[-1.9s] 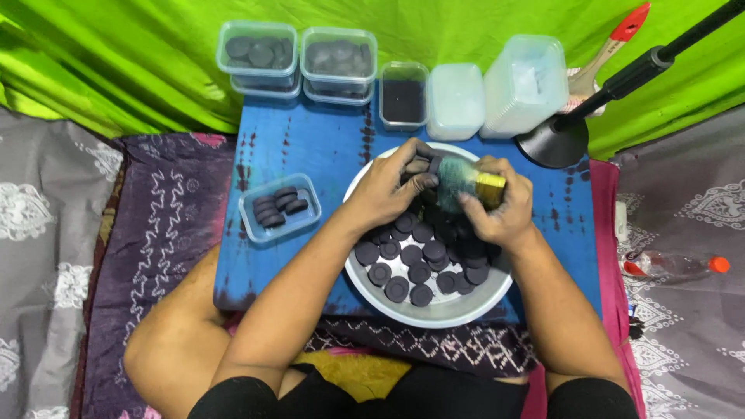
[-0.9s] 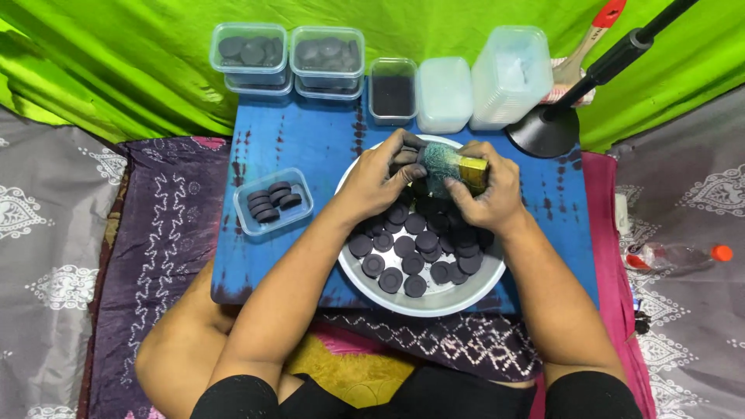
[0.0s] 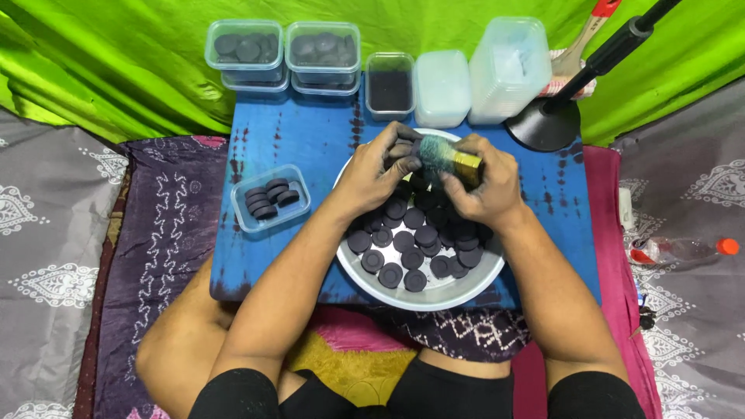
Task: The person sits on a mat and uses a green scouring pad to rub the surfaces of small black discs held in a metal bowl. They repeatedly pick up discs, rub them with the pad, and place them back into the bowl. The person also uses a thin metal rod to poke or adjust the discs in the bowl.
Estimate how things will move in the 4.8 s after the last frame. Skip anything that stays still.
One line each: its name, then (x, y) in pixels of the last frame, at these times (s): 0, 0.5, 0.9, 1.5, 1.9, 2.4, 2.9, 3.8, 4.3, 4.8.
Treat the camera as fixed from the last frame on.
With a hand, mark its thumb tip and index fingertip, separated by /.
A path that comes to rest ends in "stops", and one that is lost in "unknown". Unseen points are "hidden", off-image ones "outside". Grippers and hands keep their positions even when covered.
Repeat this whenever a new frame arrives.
green scouring pad with yellow block: (446, 158) (439, 234) (421, 291) (411, 339) (419, 333) (428, 320) (430, 326) (422, 253) (412, 265) (402, 277)
small black disc: (413, 149) (397, 222) (381, 303) (376, 333) (386, 321) (392, 318) (396, 315) (386, 246) (379, 251) (359, 296)
left hand: (422, 159)/(419, 140) (408, 230)/(403, 201) (393, 322)/(387, 289) (392, 351)/(387, 320) (399, 336)/(393, 307) (407, 337)/(400, 306) (408, 337)/(403, 301) (396, 256)/(388, 227) (386, 261)/(386, 228) (362, 316)/(361, 274)
right hand: (443, 173)/(459, 154) (429, 250)/(444, 232) (411, 301)/(422, 285) (409, 344)/(422, 331) (413, 339)/(428, 328) (415, 329)/(423, 316) (423, 336)/(436, 319) (410, 258)/(423, 247) (398, 274)/(413, 260) (396, 286)/(408, 272)

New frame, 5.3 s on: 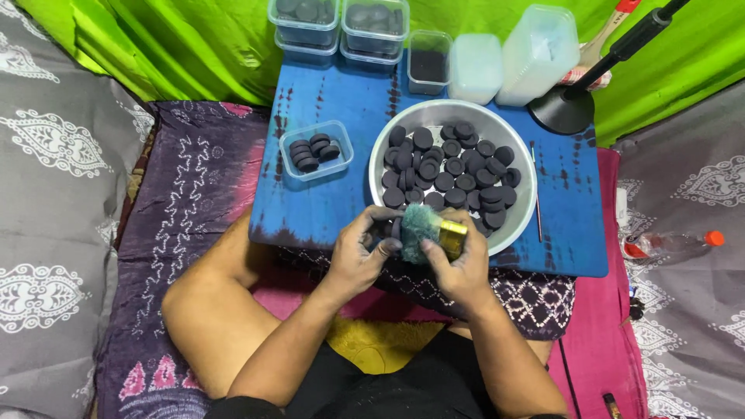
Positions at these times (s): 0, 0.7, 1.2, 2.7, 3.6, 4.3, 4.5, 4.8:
green scouring pad with yellow block: (431, 233) (430, 231) (440, 226) (461, 190) (467, 185) (458, 192) (475, 188) (466, 215)
small black disc: (396, 229) (399, 217) (406, 214) (433, 176) (436, 182) (432, 177) (438, 188) (424, 218)
left hand: (410, 243)/(404, 215) (408, 229)/(403, 203) (418, 222)/(413, 198) (440, 178)/(438, 164) (444, 189)/(441, 167) (440, 183)/(439, 164) (442, 199)/(445, 174) (428, 223)/(430, 205)
right hand: (422, 238)/(436, 232) (423, 238)/(436, 233) (434, 234)/(446, 230) (446, 196)/(456, 186) (457, 188)/(470, 179) (444, 200)/(456, 191) (462, 190)/(476, 182) (452, 219)/(465, 209)

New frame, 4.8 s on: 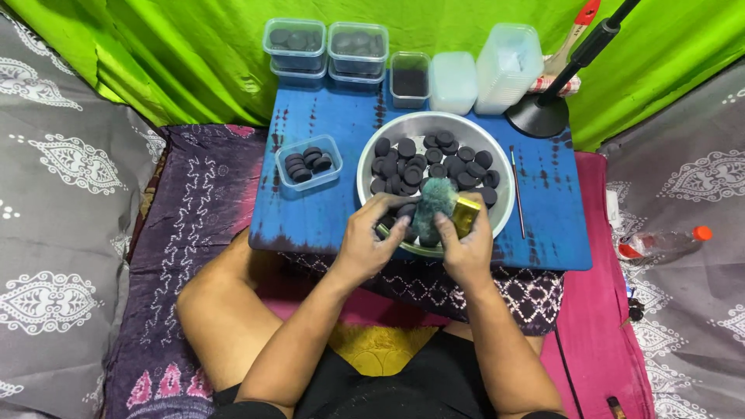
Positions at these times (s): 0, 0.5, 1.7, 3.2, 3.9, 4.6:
green scouring pad with yellow block: (447, 209) (428, 254) (423, 251) (429, 257) (423, 250) (556, 204)
small black disc: (406, 212) (395, 232) (396, 238) (401, 243) (392, 249) (391, 220)
left hand: (410, 217)/(412, 201) (397, 234)/(401, 219) (401, 245)/(400, 225) (408, 249)/(412, 233) (395, 256)/(398, 236) (385, 229)/(387, 201)
right hand: (434, 214)/(446, 204) (419, 260)/(426, 248) (413, 261)/(424, 251) (427, 262)/(434, 253) (413, 259)/(422, 246) (559, 230)/(569, 191)

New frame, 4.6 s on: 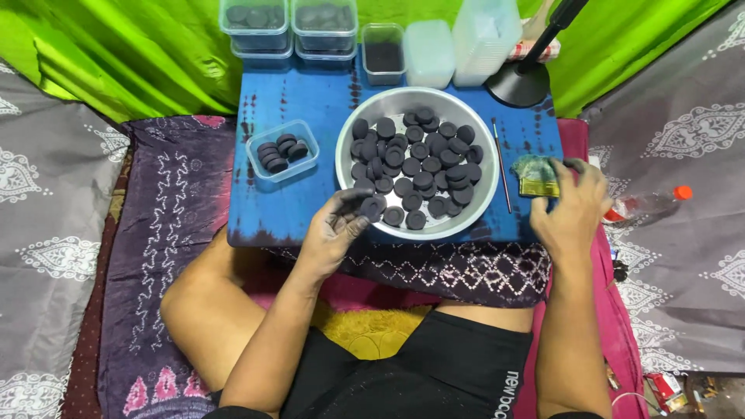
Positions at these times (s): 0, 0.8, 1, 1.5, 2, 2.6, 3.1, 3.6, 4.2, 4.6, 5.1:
small black disc: (371, 208) (351, 201) (347, 190) (308, 159) (311, 182) hidden hidden hidden hidden hidden hidden
small clear plastic tub with rows of discs: (282, 152) (282, 152) (282, 152) (285, 163) (286, 185) stops
left hand: (367, 218)/(366, 188) (327, 204)/(312, 171) (298, 186)/(265, 135) (293, 192)/(264, 139) (295, 214)/(271, 164) (294, 217)/(286, 195) (293, 215)/(284, 189) (293, 213)/(286, 188) (226, 220)/(240, 169) (360, 215)/(361, 204) (422, 196)/(410, 183)
right hand: (543, 203)/(551, 163) (348, 204)/(347, 192) (349, 193)/(351, 175) (316, 163)/(311, 150) (322, 190)/(311, 180) (314, 194)/(306, 179) (311, 192)/(300, 177) (311, 167)/(304, 166) (472, 194)/(465, 187) (499, 198)/(495, 192) (500, 198)/(493, 192)

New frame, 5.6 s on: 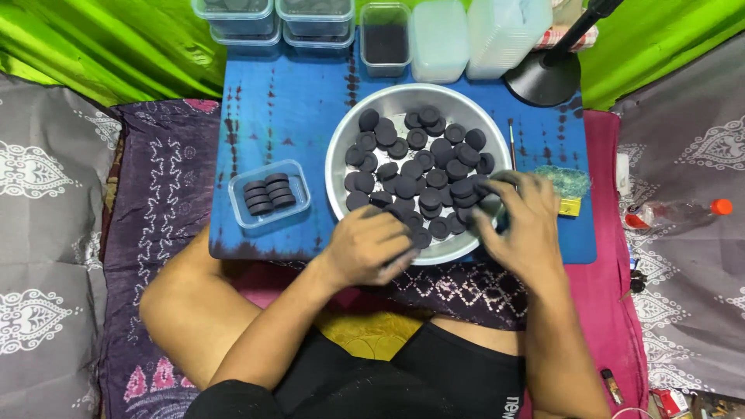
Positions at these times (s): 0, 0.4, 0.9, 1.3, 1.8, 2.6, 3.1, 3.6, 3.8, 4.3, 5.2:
left hand: (414, 253)/(403, 252) (410, 252)/(400, 251) (409, 251)/(402, 250) (360, 225)/(375, 223) (343, 223)/(361, 225) (349, 240)/(364, 243) (358, 248)/(373, 253) (361, 247)/(374, 252) (363, 247)/(375, 252) (365, 245)/(377, 251) (374, 153)/(384, 141)
right hand: (475, 212)/(482, 184) (466, 211)/(462, 169) (475, 207)/(495, 164) (419, 208)/(403, 181) (417, 195)/(407, 168) (413, 171)/(414, 151) (417, 186)/(419, 164) (375, 170)/(362, 153) (373, 171)/(366, 152) (437, 165)/(435, 137) (452, 198)/(450, 186)

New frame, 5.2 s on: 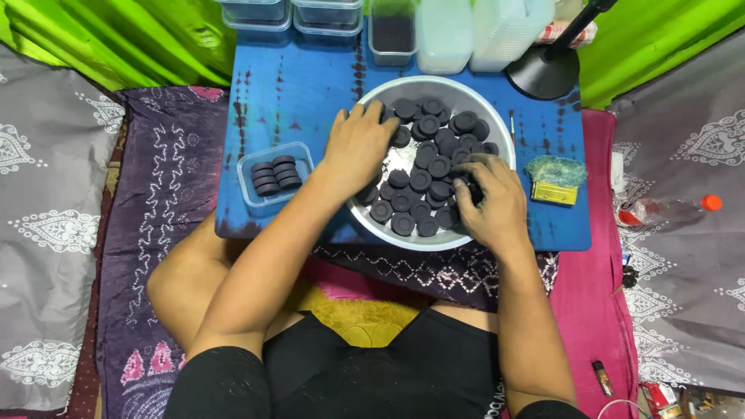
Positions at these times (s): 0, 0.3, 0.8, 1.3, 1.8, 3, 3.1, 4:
small black disc: hidden (397, 146) (398, 150) (398, 154) (395, 158) (417, 168) stops
thin rod with metal tip: (513, 151) (513, 151) (513, 151) (513, 151) (530, 146) (499, 183) stops
left hand: (382, 137)/(392, 126) (409, 167)/(410, 134) (390, 153)/(403, 127) (391, 156)/(404, 132) (391, 161)/(402, 136) (413, 173)/(418, 148) (415, 178)/(419, 151) (414, 179)/(422, 152)
right hand: (458, 181)/(456, 170) (458, 181)/(456, 171) (536, 159)/(535, 143) (517, 178)/(531, 161) (531, 159)/(535, 147) (449, 177)/(445, 172) (456, 171)/(447, 165) (455, 169)/(445, 164)

